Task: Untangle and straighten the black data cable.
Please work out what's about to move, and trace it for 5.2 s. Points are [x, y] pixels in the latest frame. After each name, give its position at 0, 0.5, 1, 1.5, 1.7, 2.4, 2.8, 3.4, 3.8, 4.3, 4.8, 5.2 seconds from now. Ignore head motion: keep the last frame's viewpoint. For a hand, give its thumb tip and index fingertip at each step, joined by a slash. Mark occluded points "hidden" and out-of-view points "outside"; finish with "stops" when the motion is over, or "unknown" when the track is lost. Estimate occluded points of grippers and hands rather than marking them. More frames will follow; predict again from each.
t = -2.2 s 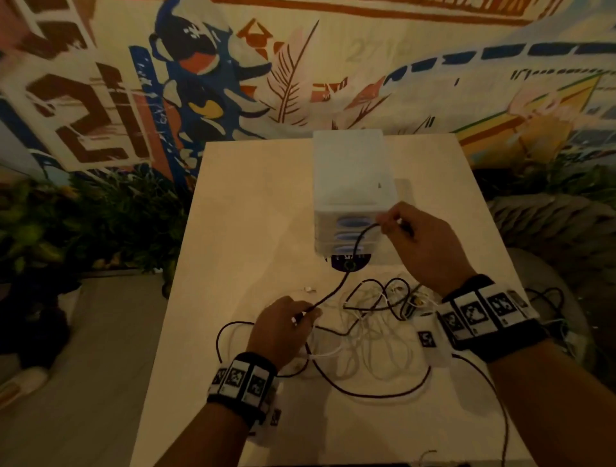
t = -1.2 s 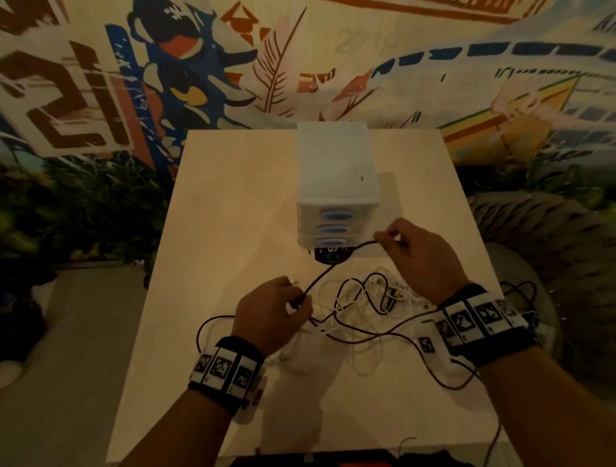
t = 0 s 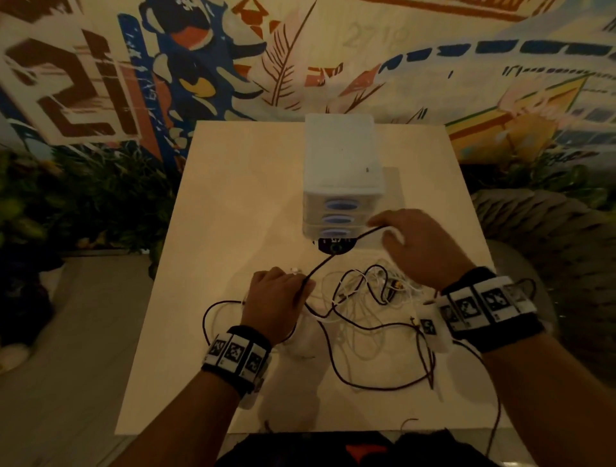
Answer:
black data cable with gold plugs: [332, 256] [317, 248] [323, 231] [383, 213] [352, 352] [360, 225] [341, 259] [374, 225] [394, 242] [424, 241] [426, 253] [428, 259]
left hand: [310, 282]/[305, 292] [307, 284]/[298, 293] [311, 270]/[303, 287] [307, 279]/[300, 284] [324, 274]/[320, 277] [297, 274]/[307, 279] [271, 247]/[284, 244] [287, 252]/[292, 267] [308, 248]/[313, 265] [318, 241]/[322, 269] [334, 248]/[332, 239] [325, 255]/[305, 279]
right hand: [384, 236]/[372, 229] [347, 194]/[367, 215] [365, 234]/[366, 226] [309, 278]/[296, 256] [313, 270]/[327, 274] [429, 221]/[431, 246] [415, 286]/[423, 307] [435, 254]/[429, 267] [436, 265]/[457, 257] [339, 321]/[347, 318] [335, 328]/[338, 331] [334, 323]/[335, 324]

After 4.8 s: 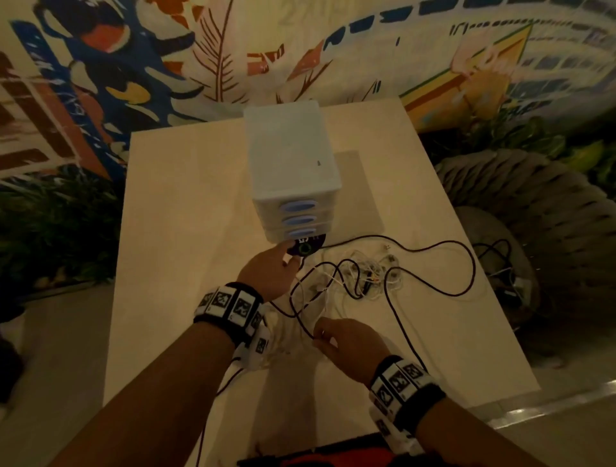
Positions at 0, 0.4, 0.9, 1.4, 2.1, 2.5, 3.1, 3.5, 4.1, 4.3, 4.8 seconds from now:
black data cable with gold plugs: [395, 242] [398, 247] [384, 246] [324, 368] [306, 356] [290, 339] [305, 329] [304, 314] [317, 362] [322, 370] [310, 269]
left hand: [299, 253]/[297, 242] [291, 262]/[275, 290] [290, 283]/[286, 290] [288, 277]/[284, 280] [297, 293]/[278, 290] [297, 277]/[285, 266] [274, 278]/[263, 296] [282, 298]/[269, 305] [284, 281]/[275, 306] [295, 291]/[286, 297] [294, 311]/[285, 297]
right hand: [314, 338]/[318, 339] [312, 333]/[314, 333] [296, 327]/[299, 325] [303, 263]/[312, 265] [296, 261]/[303, 265] [305, 247]/[306, 254] [305, 253]/[284, 241] [287, 234]/[298, 238] [279, 276]/[284, 274] [283, 276]/[303, 274] [345, 187]/[358, 196]

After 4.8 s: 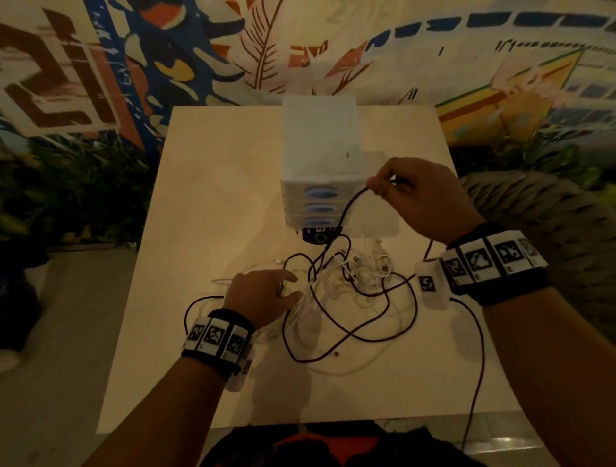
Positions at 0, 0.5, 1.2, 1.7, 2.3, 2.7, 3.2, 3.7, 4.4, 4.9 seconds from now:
black data cable with gold plugs: [327, 250] [326, 224] [343, 324] [348, 207] [348, 303] [325, 226] [359, 247] [301, 239] [324, 258] [342, 214]
left hand: [303, 291]/[297, 278] [310, 254]/[300, 264] [326, 249]/[315, 250] [299, 261]/[306, 271] [309, 243]/[315, 238] [315, 275]/[317, 275] [298, 256]/[304, 256] [306, 272]/[306, 270] [290, 252]/[299, 248] [293, 261]/[290, 260]
right hand: [372, 177]/[383, 188] [365, 192]/[362, 199] [317, 246]/[331, 239] [416, 177]/[419, 176] [306, 240]/[314, 240] [361, 192]/[361, 201] [417, 235]/[400, 227] [329, 214]/[336, 233] [354, 254]/[349, 230] [395, 196]/[402, 223]

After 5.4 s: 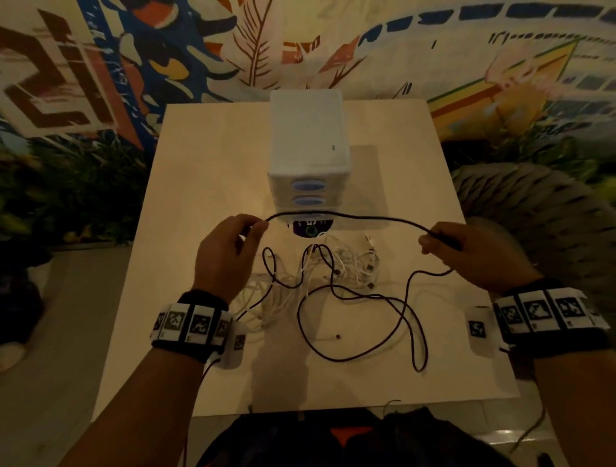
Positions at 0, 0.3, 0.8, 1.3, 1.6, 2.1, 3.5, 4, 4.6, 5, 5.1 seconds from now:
black data cable with gold plugs: [346, 216] [346, 221] [340, 122] [235, 233] [236, 234] [240, 251] [268, 194] [320, 275] [301, 323] [309, 194] [305, 194]
left hand: [262, 223]/[261, 228] [238, 208]/[245, 219] [348, 295]/[316, 251] [239, 239]/[242, 240] [231, 241]/[236, 241] [234, 250]/[238, 253] [305, 207]/[308, 220] [185, 168]/[204, 199] [275, 213]/[284, 259] [323, 238]/[355, 256] [322, 240]/[357, 246]
right hand: [419, 241]/[427, 256] [433, 252]/[433, 270] [355, 220]/[350, 246] [352, 272]/[358, 277] [320, 262]/[335, 259] [331, 245]/[339, 244] [318, 271]/[332, 211] [431, 311]/[443, 330] [456, 425]/[434, 378] [347, 234]/[322, 254] [324, 232]/[308, 242]

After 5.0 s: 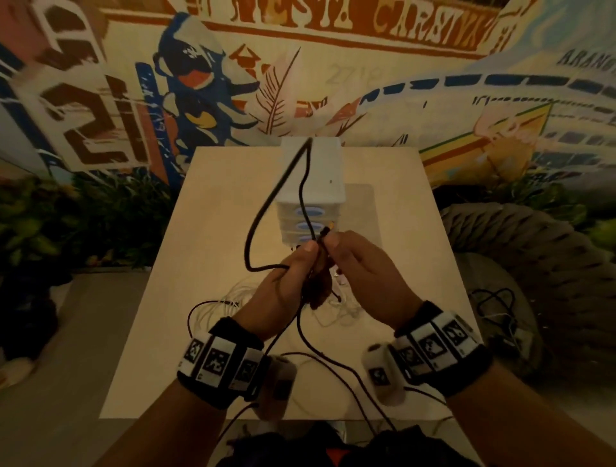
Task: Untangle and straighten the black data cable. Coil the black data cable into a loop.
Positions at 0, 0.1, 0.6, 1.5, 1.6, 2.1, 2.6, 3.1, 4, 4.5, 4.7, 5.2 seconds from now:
black data cable with gold plugs: [303, 207] [301, 207] [314, 179] [305, 388] [307, 243] [353, 268] [314, 228] [282, 303] [360, 368] [272, 313] [283, 343] [341, 338]
left hand: [313, 241]/[339, 259] [311, 241]/[340, 249] [287, 261]/[305, 277] [300, 234]/[333, 236] [279, 208]/[307, 226] [306, 241]/[312, 227] [195, 162]/[186, 205] [61, 111]/[95, 160] [252, 174]/[261, 214] [289, 216]/[302, 230] [330, 223]/[333, 219] [327, 230]/[335, 219]
right hand: [329, 235]/[312, 254] [313, 235]/[302, 246] [358, 244]/[339, 242] [303, 256]/[289, 266] [306, 257]/[299, 271] [363, 278]/[385, 307] [401, 303]/[409, 320] unknown

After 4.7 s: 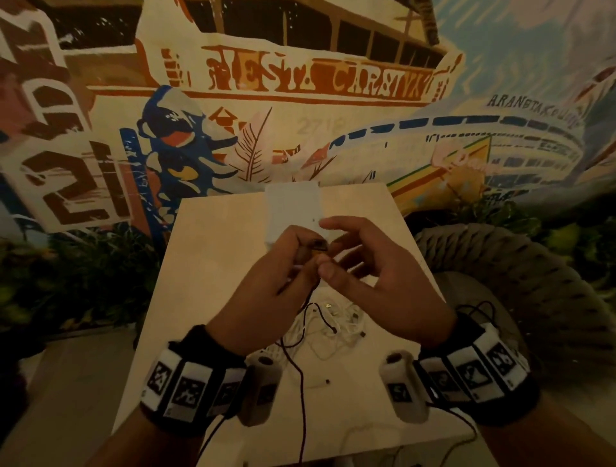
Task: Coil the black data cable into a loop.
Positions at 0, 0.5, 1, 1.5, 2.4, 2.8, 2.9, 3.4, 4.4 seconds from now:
black data cable with gold plugs: [294, 364] [342, 357] [308, 347] [274, 366] [298, 366] [292, 367] [290, 367] [269, 349] [271, 335]
thin black cable: [300, 337] [300, 337] [300, 337] [300, 337] [269, 293] [313, 297] [313, 298] [302, 262] [274, 269]
left hand: [322, 255]/[324, 252] [319, 262]/[324, 252] [249, 262]/[267, 271] [255, 287]/[265, 299] [317, 302]/[303, 306] [308, 318]/[303, 303] [307, 322]/[297, 309] [279, 288]/[271, 288] [290, 249]/[295, 253]
right hand: [328, 262]/[327, 219] [317, 307]/[316, 314] [351, 379]/[358, 400] [324, 330]/[326, 312] [322, 327]/[319, 324] [345, 304]/[337, 308] [342, 305]/[335, 309] [342, 276]/[342, 261] [278, 265]/[289, 252]

